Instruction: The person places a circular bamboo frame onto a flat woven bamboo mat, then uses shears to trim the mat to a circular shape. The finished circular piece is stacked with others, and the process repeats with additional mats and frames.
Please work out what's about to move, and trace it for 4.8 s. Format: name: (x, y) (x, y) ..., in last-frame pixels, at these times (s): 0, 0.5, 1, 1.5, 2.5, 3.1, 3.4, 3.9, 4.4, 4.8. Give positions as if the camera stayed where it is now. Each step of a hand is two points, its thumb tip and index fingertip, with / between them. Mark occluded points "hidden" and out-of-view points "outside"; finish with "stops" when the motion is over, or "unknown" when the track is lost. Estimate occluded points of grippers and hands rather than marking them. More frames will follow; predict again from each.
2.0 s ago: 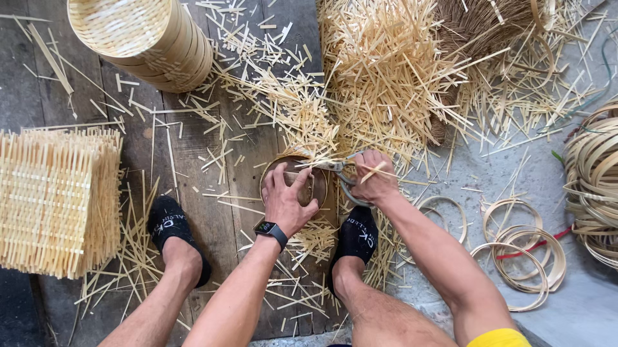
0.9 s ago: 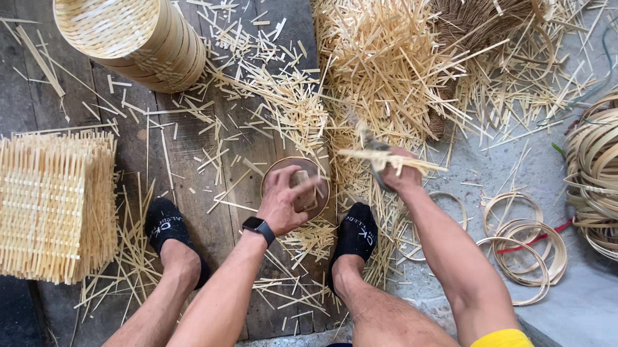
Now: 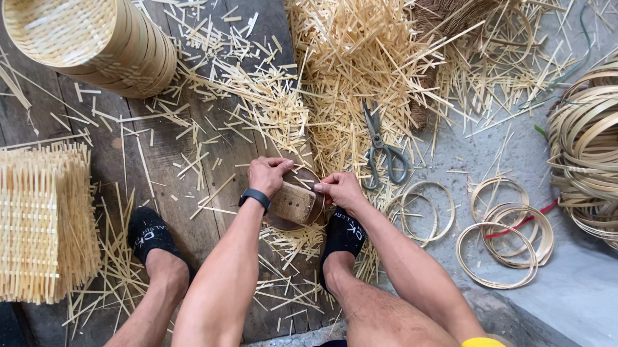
round wooden press with block handle: (292, 200) (289, 201) (283, 192) (296, 187) (310, 193) (371, 169) stops
round woven bamboo tray: (292, 198) (289, 201) (283, 194) (282, 185) (264, 187) (258, 159) (90, 21) (28, 2) (24, 0) (32, 8)
left hand: (289, 161)/(284, 160) (262, 199)/(259, 196) (266, 212)/(269, 211) (272, 208)/(259, 184) (228, 184)/(239, 191) (267, 196)/(273, 182) (112, 84)/(127, 78) (60, 57)/(73, 47) (52, 58)/(66, 44) (64, 62)/(58, 39)
right hand: (315, 186)/(320, 187) (317, 191)/(318, 190) (310, 200)/(310, 200) (296, 213)/(317, 172) (326, 190)/(311, 193) (362, 176)/(397, 159) stops

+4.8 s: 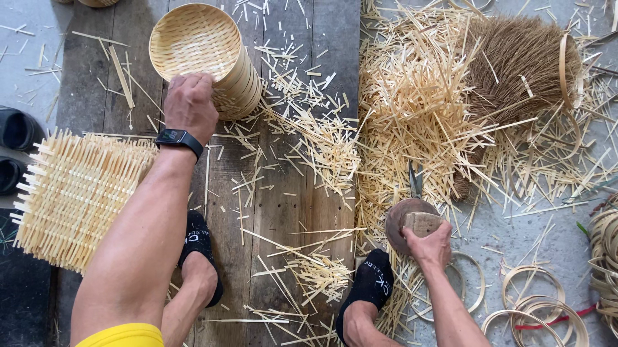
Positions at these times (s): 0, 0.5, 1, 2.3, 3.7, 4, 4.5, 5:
round wooden press with block handle: (414, 224) (330, 219) (314, 215) hidden hidden hidden hidden hidden
round woven bamboo tray: (195, 44) (206, 56) stops
square woven bamboo mat: (77, 200) (77, 200) (78, 194) (318, 218) (326, 214) stops
circular bamboo frame: (459, 283) (459, 283) (459, 283) (459, 283) (443, 248) (437, 302) (392, 343) (337, 225)
left hand: (205, 83)/(208, 68) (306, 202)/(305, 191) (129, 217)/(84, 196) (285, 220)/(282, 213) (413, 250)/(422, 226) (408, 248)/(412, 252) (325, 224)/(331, 278) (272, 197)/(300, 203)
right hand: (407, 228)/(445, 219) (368, 214)/(348, 213) (353, 233)/(344, 234) (351, 221)/(353, 212) (474, 289)/(470, 278) (455, 276)/(462, 253) (357, 282)/(353, 274) (418, 204)/(388, 201)

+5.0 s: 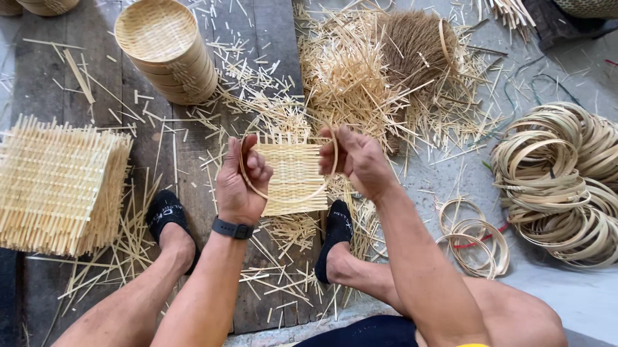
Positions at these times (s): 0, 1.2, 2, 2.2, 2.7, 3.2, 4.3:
circular bamboo frame: (289, 156) (279, 174) (280, 180) stops
left hand: (233, 139)/(257, 143) (245, 160)/(245, 155) (251, 181)/(247, 177) (252, 182)/(247, 178) (251, 181)/(246, 177) (272, 148)/(272, 144) (276, 146)/(275, 154)
right hand: (345, 128)/(324, 134) (311, 165)/(313, 163) (308, 173)/(311, 169) (309, 174)/(312, 169) (309, 175)/(312, 170) (277, 208)/(275, 162) (286, 145)/(290, 160)

